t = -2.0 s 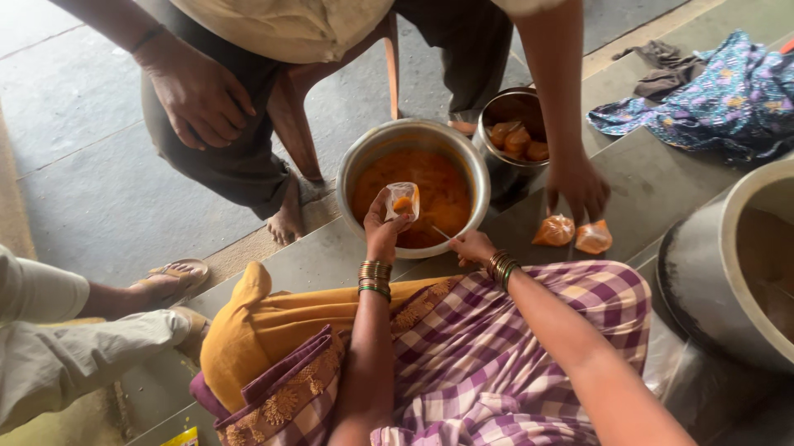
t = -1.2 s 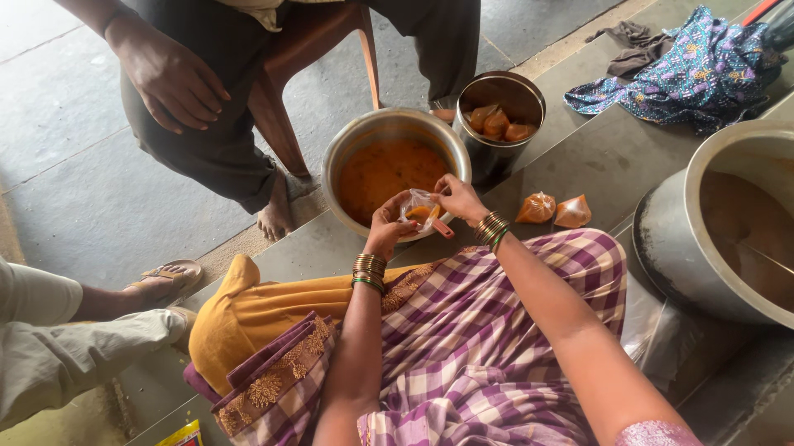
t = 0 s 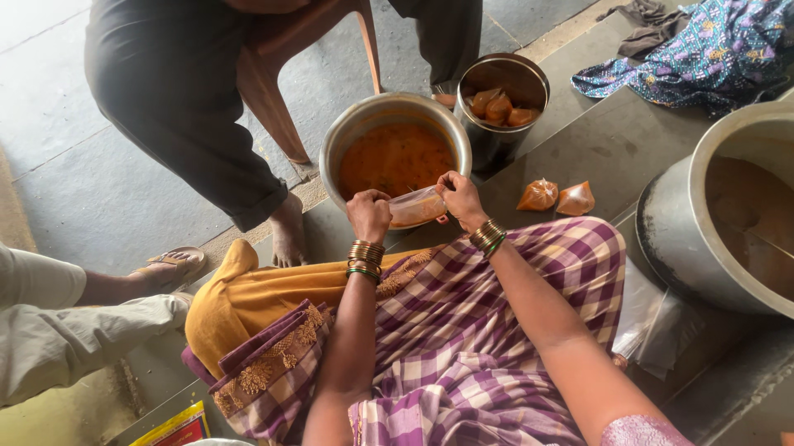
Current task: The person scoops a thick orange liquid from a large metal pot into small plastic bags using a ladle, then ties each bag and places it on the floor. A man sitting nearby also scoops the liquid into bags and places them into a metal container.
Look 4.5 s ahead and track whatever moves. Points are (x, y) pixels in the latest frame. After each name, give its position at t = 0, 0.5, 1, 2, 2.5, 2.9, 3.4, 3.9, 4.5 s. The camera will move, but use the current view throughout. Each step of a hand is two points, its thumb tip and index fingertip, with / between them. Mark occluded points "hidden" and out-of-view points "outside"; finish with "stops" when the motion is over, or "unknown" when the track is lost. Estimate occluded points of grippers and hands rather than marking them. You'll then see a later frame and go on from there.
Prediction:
small clear plastic bag: (414, 208) (419, 206) (417, 203) (424, 225) (419, 196) (420, 246) (425, 215) (427, 208) (428, 218)
left hand: (378, 202)/(388, 197) (402, 202)/(397, 191) (398, 198)/(399, 195) (393, 193)/(399, 191) (392, 192)/(400, 191) (398, 226)/(402, 228) (414, 212)/(415, 219) (414, 213)/(417, 219) (421, 217)/(424, 220)
right hand: (435, 186)/(438, 189) (442, 186)/(443, 188) (433, 199)/(431, 182) (445, 178)/(435, 180) (452, 190)/(440, 188) (440, 216)/(433, 216) (445, 190)/(441, 193) (434, 209)/(433, 193) (441, 195)/(437, 194)

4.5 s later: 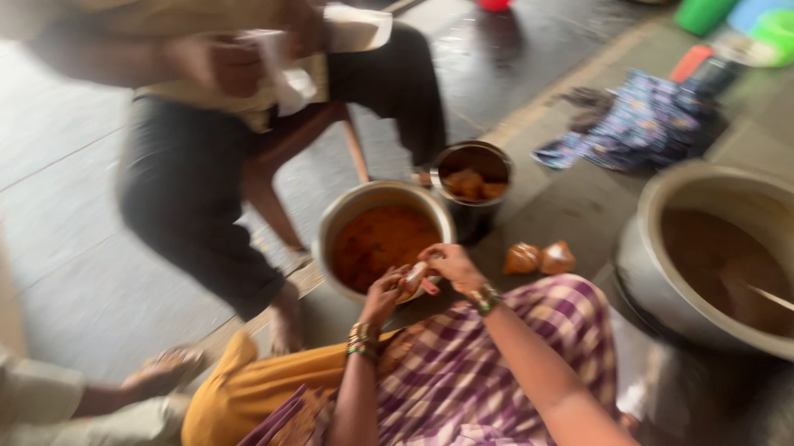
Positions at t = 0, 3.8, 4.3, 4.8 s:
right hand: (421, 257)/(419, 255) (401, 264)/(398, 257) (415, 255)/(416, 256) (387, 269)/(386, 259)

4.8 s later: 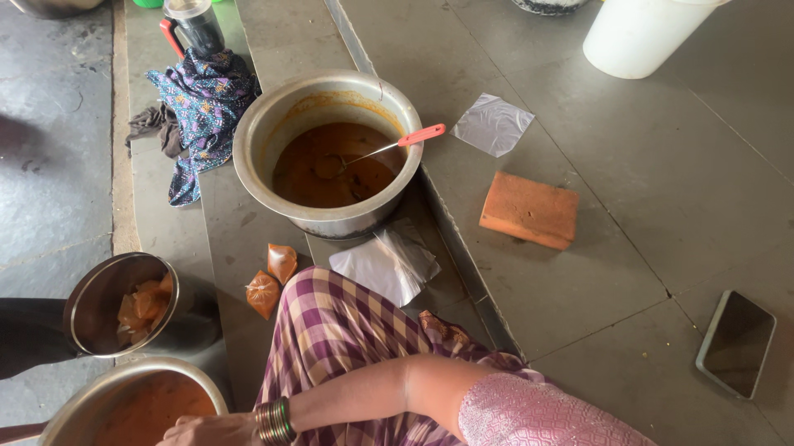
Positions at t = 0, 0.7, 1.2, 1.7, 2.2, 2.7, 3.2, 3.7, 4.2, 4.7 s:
small clear plastic bag: (205, 440) outside outside outside outside (242, 364) (295, 265) stops
small clear plastic bag: hidden hidden hidden hidden hidden hidden hidden (383, 262) (383, 262) (333, 270)
left hand: (193, 409)/(195, 414) outside outside outside outside (219, 438)/(210, 437) (278, 433)/(281, 435) (256, 445)/(256, 444) outside outside
right hand: outside outside (189, 443)/(182, 441) outside outside (227, 351)/(225, 345) (238, 317)/(233, 298) (386, 268)/(392, 258) (411, 257)/(418, 244) (341, 288)/(328, 276)

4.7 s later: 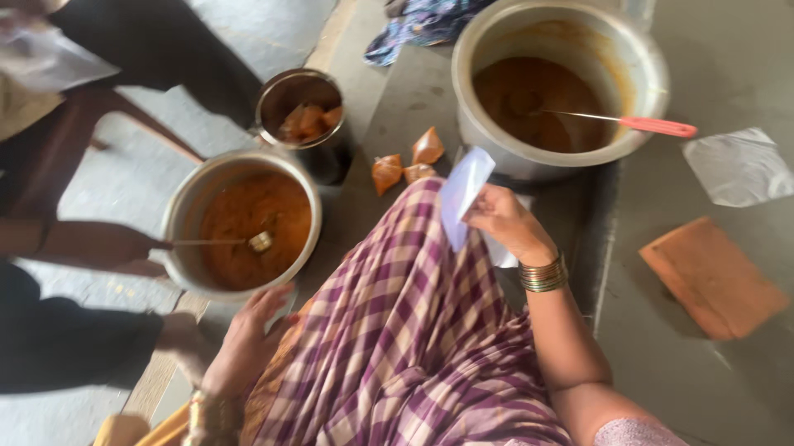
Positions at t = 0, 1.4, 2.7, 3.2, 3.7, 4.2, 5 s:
small clear plastic bag: (464, 196) (270, 264) (266, 263) (279, 271) (260, 265) (280, 263) (272, 264)
left hand: (294, 316)/(290, 284) (238, 284)/(238, 285) (253, 287)/(252, 286) (254, 286)/(256, 277) (242, 286)/(234, 282) (258, 279)/(261, 273) (248, 286)/(243, 273)
right hand: (461, 215)/(456, 199) (291, 242)/(277, 232) (273, 268)/(269, 254) (277, 248)/(263, 241) (280, 246)/(264, 223) (294, 243)/(293, 233) (297, 237)/(297, 225)

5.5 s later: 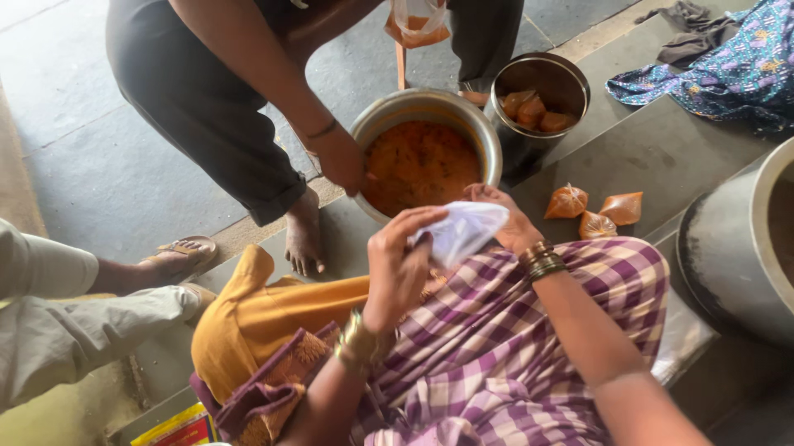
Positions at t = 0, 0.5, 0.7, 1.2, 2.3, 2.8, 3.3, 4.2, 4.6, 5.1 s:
small steel ladle with red handle: (415, 139) (405, 205) (402, 225) (430, 211) (432, 210) (431, 200) (463, 190) (456, 200) (459, 188) (455, 205)
small clear plastic bag: (462, 232) (318, 179) (320, 185) (335, 183) (367, 181) (360, 181) (381, 184) (394, 182) (391, 179) (398, 183)
left hand: (426, 237)/(442, 214) (290, 190)/(295, 171) (288, 189)/(295, 175) (309, 181)/(317, 173) (342, 166)/(352, 174) (336, 170)/(341, 171) (389, 191)/(370, 175) (403, 192)/(378, 167) (398, 192)/(373, 170) (404, 196)/(380, 170)
right hand: (478, 190)/(473, 188) (402, 178)/(402, 186) (386, 199)/(392, 211) (426, 217)/(436, 222) (444, 216)/(448, 217) (452, 216)/(448, 215) (498, 222)/(493, 212) (507, 242)/(495, 225) (502, 236)/(496, 219) (467, 217)/(471, 219)

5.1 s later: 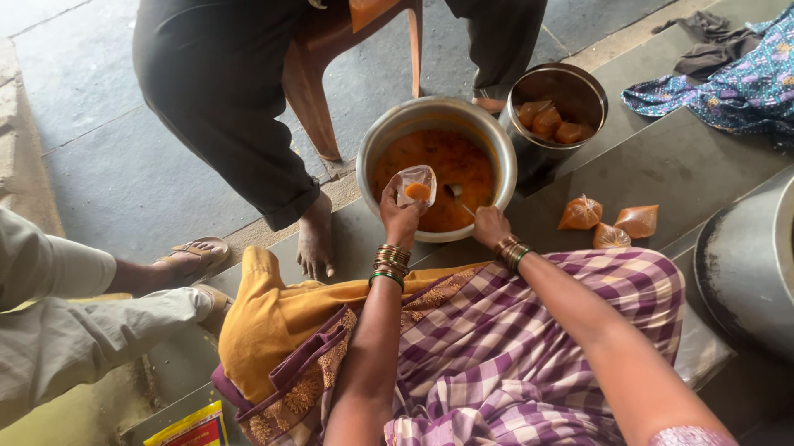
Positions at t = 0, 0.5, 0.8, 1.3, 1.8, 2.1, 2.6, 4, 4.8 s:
small clear plastic bag: (416, 188) (437, 197) (450, 209) (450, 210) (456, 210) (463, 206) (462, 211) (458, 157) (475, 204)
left hand: (421, 201)/(398, 175) (436, 210)/(422, 180) (445, 219)/(439, 188) (432, 213)/(436, 196) (431, 204)/(436, 194) (440, 204)/(448, 195) (441, 202)/(442, 202) (434, 202)/(440, 203) (460, 207)/(458, 220)
right hand: (480, 223)/(483, 225) (473, 187)/(468, 184) (468, 197)/(469, 193) (473, 189)/(474, 197) (486, 178)/(482, 187) (487, 186)/(486, 188) (489, 193)/(479, 193) (492, 203)/(479, 204) (499, 201)/(498, 175)

